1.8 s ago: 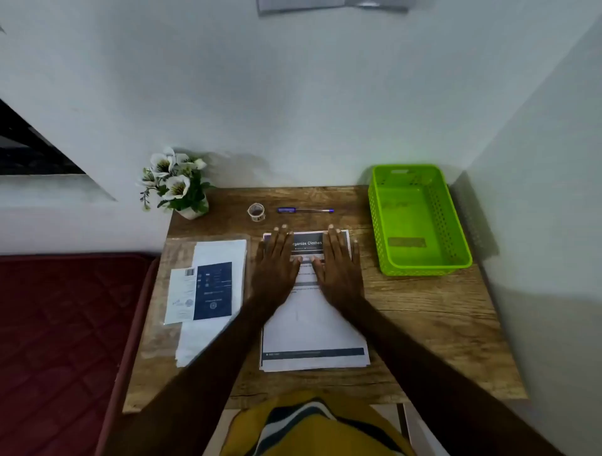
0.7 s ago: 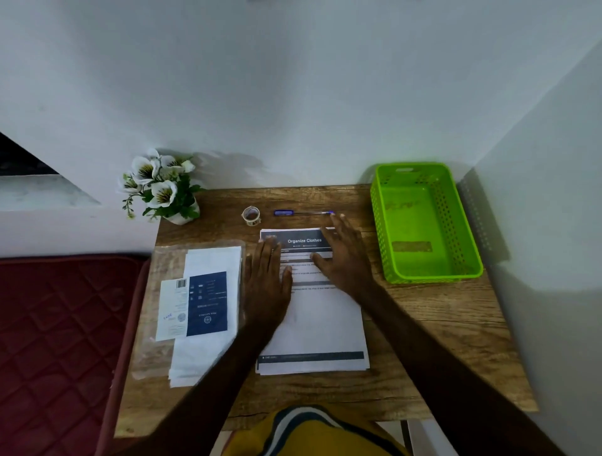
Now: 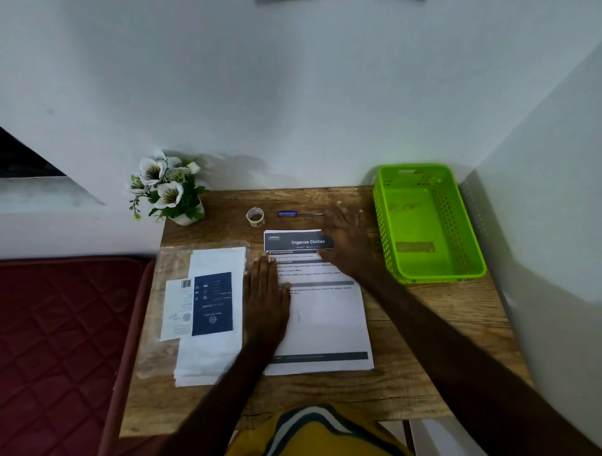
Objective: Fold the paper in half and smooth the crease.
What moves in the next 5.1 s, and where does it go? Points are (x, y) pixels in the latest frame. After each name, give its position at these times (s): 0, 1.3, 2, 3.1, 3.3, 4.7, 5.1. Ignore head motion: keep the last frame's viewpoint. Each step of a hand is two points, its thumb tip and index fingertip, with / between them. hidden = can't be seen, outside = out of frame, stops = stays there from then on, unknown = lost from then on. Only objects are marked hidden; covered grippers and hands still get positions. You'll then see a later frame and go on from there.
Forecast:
printed white paper sheet (Organize Clothes): (315, 301) (315, 311) (311, 314) (316, 313) (316, 313) (318, 305) (313, 302)
left hand: (284, 285)/(270, 260) (291, 292)/(279, 263) (297, 294)/(296, 270) (298, 294)/(296, 270) (297, 293)/(295, 270) (291, 281)/(278, 255) (286, 278)/(273, 254)
right hand: (317, 251)/(320, 224) (331, 280)/(326, 266) (318, 293)/(316, 274) (331, 289)/(334, 264) (322, 287)/(326, 261) (321, 263)/(323, 262) (326, 272)/(321, 262)

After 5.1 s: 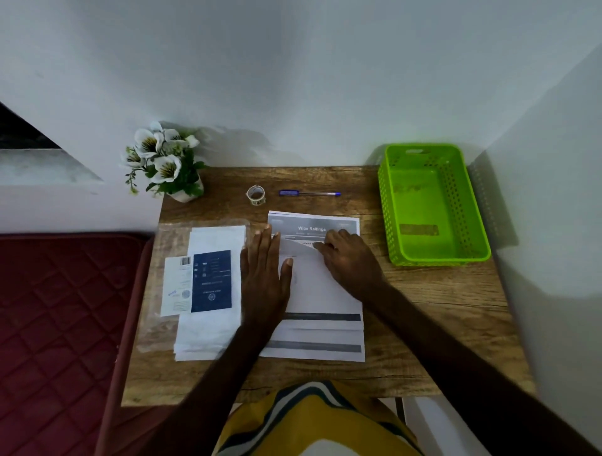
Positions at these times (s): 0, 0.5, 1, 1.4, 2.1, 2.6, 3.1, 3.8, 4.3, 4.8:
printed white paper sheet (Organize Clothes): (312, 282) (305, 277) (311, 267) (307, 265) (318, 269) (316, 272) (305, 272) (299, 258) (298, 259) (315, 257)
left hand: (287, 257)/(273, 233) (280, 270)/(285, 248) (297, 279)/(295, 255) (294, 271)/(293, 247) (294, 270)/(289, 244) (297, 272)/(278, 237) (298, 273)/(278, 233) (292, 278)/(290, 251) (289, 275)/(287, 251) (290, 274)/(285, 248)
right hand: (327, 253)/(322, 242) (328, 265)/(321, 250) (339, 273)/(324, 253) (307, 268)/(304, 246) (329, 264)/(338, 235) (316, 274)/(319, 242) (314, 269)/(307, 237) (320, 275)/(314, 252) (308, 273)/(306, 251) (327, 275)/(341, 246)

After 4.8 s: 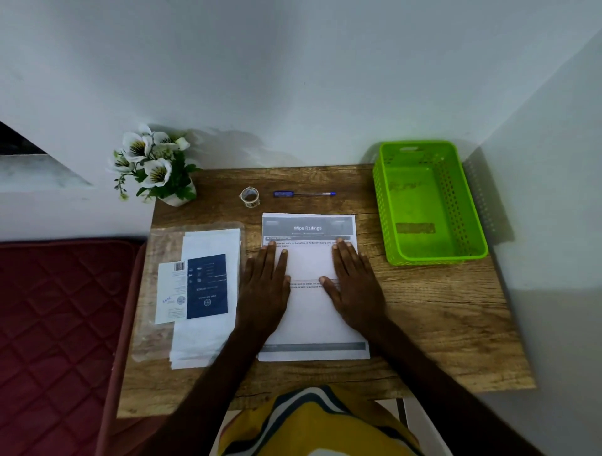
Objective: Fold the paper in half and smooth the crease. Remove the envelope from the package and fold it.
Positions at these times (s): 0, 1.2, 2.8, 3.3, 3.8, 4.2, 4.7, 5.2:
white envelope: hidden (206, 334) (165, 358) (151, 335) (178, 297) (219, 283) (226, 266) (214, 258)
left hand: (286, 277)/(281, 250) (186, 269)/(187, 250) (170, 271)/(171, 247) unknown
right hand: (325, 277)/(338, 247) (231, 349)/(230, 338) (189, 343)/(192, 335) (197, 264)/(202, 263) (229, 273)/(230, 269) (272, 277)/(274, 277) (276, 271)/(284, 245) (275, 267)/(281, 245)

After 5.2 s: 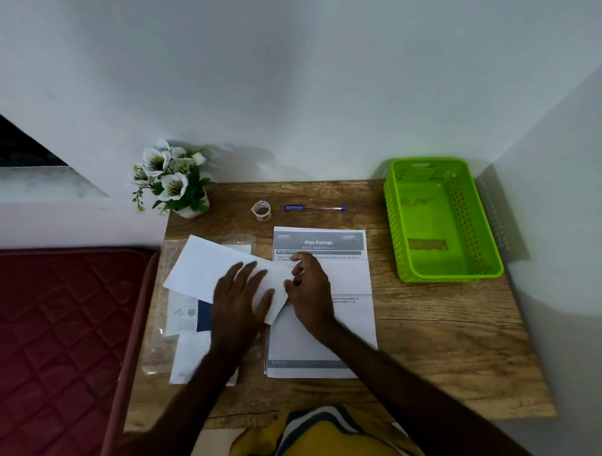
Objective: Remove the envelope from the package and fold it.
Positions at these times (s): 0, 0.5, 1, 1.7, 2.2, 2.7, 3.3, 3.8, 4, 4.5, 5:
printed white paper sheet (Organize Clothes): (344, 278) (344, 278) (326, 278) (324, 277) (318, 270) (327, 306) (325, 300) (320, 299) (317, 302) (317, 301) (308, 305)
white envelope: (226, 271) (226, 277) (228, 276) (228, 275) (227, 275) (227, 276) (228, 276) (226, 276) (226, 277) (228, 276) (234, 279)
left hand: (270, 291)/(261, 271) (287, 304)/(266, 276) (285, 302)/(265, 275) (285, 303)/(264, 276) (284, 302)/(264, 277) (280, 301)/(265, 287) (275, 306)/(268, 303) (271, 308)/(266, 306) (272, 302)/(267, 306) (272, 303)/(268, 303) (282, 302)/(277, 302)
right hand: (285, 282)/(292, 259) (347, 288)/(370, 280) (340, 281)/(372, 275) (345, 275)/(363, 277) (364, 262)/(358, 267) (376, 273)/(373, 281) (372, 273)/(368, 284) (369, 280)/(364, 296) (362, 287)/(360, 293) (356, 289)/(353, 294) (317, 290)/(314, 302)

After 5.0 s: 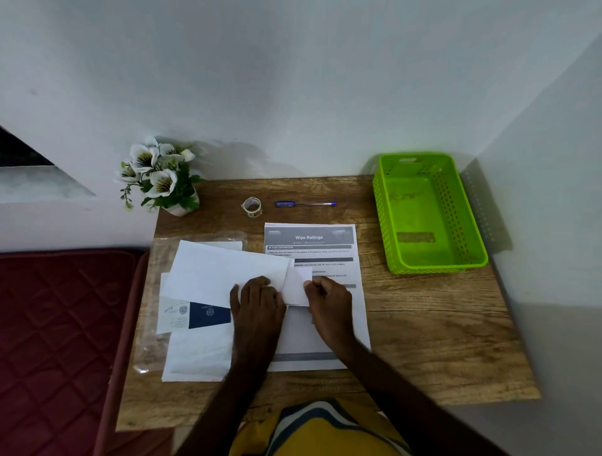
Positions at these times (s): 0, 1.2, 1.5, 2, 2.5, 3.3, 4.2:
white envelope: (226, 275) (232, 274) (231, 274) (231, 275) (231, 274) (225, 276) (238, 279)
left hand: (274, 297)/(269, 297) (284, 297)/(278, 294) (284, 306)/(281, 300) (284, 314)/(284, 301) (288, 320)/(286, 307) (283, 274)/(279, 257) (291, 234)/(289, 234)
right hand: (308, 283)/(305, 295) (312, 289)/(312, 281) (298, 297)/(294, 278) (292, 284)/(291, 279) (294, 260)/(308, 265) (292, 287)/(302, 286) (295, 260)/(293, 268)

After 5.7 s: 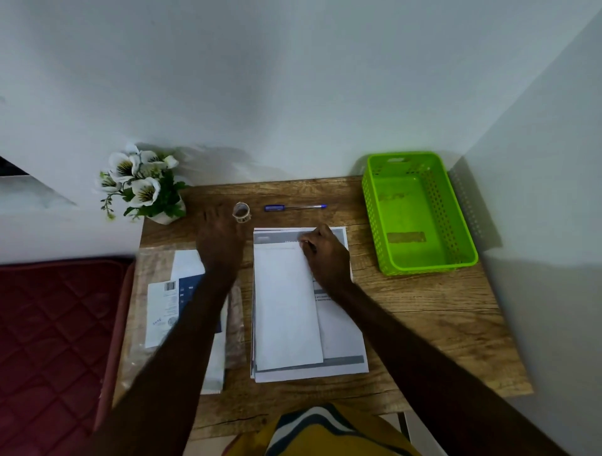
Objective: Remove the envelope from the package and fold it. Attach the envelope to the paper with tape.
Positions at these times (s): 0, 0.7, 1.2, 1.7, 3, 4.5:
small tape roll: (241, 212) (244, 212) (246, 213) (269, 220) (272, 244) (265, 248)
left hand: (235, 224)/(224, 213) (250, 217)/(237, 214) (251, 218)/(239, 223) (271, 232)/(271, 225) (267, 249)/(272, 248) (263, 253)/(265, 249)
right hand: (306, 243)/(304, 241) (307, 244)/(304, 242) (307, 243)/(305, 241) (294, 224)/(294, 212) (282, 249)/(285, 237) (297, 233)/(290, 237)

